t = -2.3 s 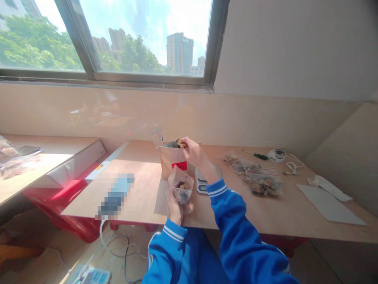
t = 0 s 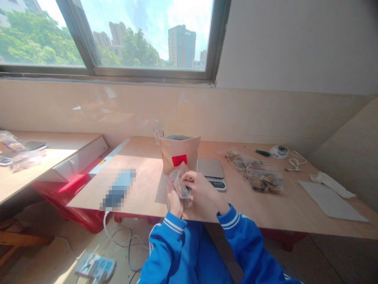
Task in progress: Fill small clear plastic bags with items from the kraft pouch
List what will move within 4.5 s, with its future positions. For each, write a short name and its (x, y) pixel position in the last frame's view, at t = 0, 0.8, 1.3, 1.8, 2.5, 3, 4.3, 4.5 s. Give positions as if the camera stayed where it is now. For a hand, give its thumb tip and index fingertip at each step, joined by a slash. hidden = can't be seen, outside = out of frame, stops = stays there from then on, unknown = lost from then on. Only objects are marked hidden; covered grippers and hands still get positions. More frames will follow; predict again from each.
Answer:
brown dried pieces: (187, 187) (188, 185) (192, 173) (195, 131) (186, 135) hidden hidden hidden
right hand: (184, 183)/(182, 185) (184, 192)/(180, 187) (186, 179)/(186, 175) (186, 132)/(188, 127) (178, 134)/(177, 133) (172, 140)/(174, 146) (190, 195)/(180, 190) (191, 197)/(182, 189)

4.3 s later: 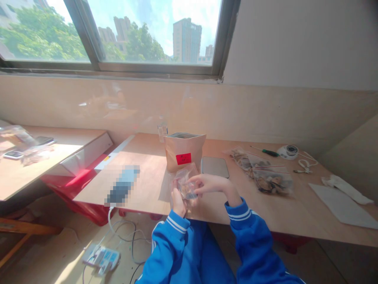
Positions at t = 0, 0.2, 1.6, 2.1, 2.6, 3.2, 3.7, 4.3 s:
small clear plastic bag: (185, 185) (186, 183) hidden (188, 183) (189, 182) (193, 185) (194, 185) (193, 182)
brown dried pieces: hidden (191, 192) (197, 161) (191, 133) hidden hidden hidden hidden
right hand: (194, 194)/(184, 189) (195, 196)/(186, 188) (197, 165)/(198, 162) (190, 135)/(189, 135) (204, 159)/(199, 157) (192, 199)/(189, 200) (193, 199)/(187, 191) (194, 180)/(193, 177)

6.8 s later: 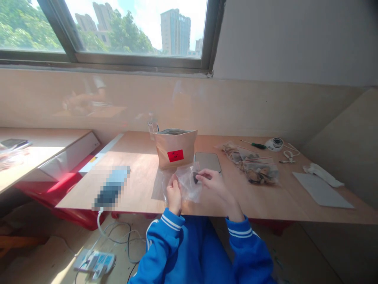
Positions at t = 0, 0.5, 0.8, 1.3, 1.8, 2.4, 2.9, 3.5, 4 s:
small clear plastic bag: (188, 184) (187, 185) (191, 185) (207, 185) (192, 181) (177, 185) (172, 178) (166, 183) (166, 183)
small clear plastic bag of dried pieces: (260, 173) (260, 173) (260, 173) (260, 173) (260, 173) (261, 172) (282, 186) (208, 200) (194, 178)
left hand: (175, 176)/(180, 177) (173, 176)/(180, 177) (176, 177)/(185, 179) (196, 179)/(198, 179) (175, 177)/(177, 176) (171, 184)/(163, 171) (176, 186)/(177, 176) (204, 186)/(201, 192) (198, 179)/(200, 179)
right hand: (196, 174)/(196, 177) (177, 130)/(176, 136) (202, 153)/(198, 149) (225, 171)/(216, 171) (209, 182)/(207, 179) (246, 177)/(250, 171) (283, 188)/(285, 184) (218, 177)/(220, 175) (200, 188)/(201, 187)

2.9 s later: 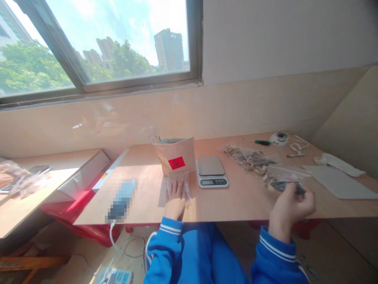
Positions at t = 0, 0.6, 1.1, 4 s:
small clear plastic bag of dried pieces: (287, 182) (210, 205) (193, 184) (179, 181)
left hand: (182, 194)/(182, 183) (206, 190)/(204, 197) (198, 184)/(202, 184) (176, 175)/(181, 171)
right hand: (289, 184)/(291, 180) (220, 180)/(222, 177) (202, 193)/(203, 192) (184, 174)/(182, 172)

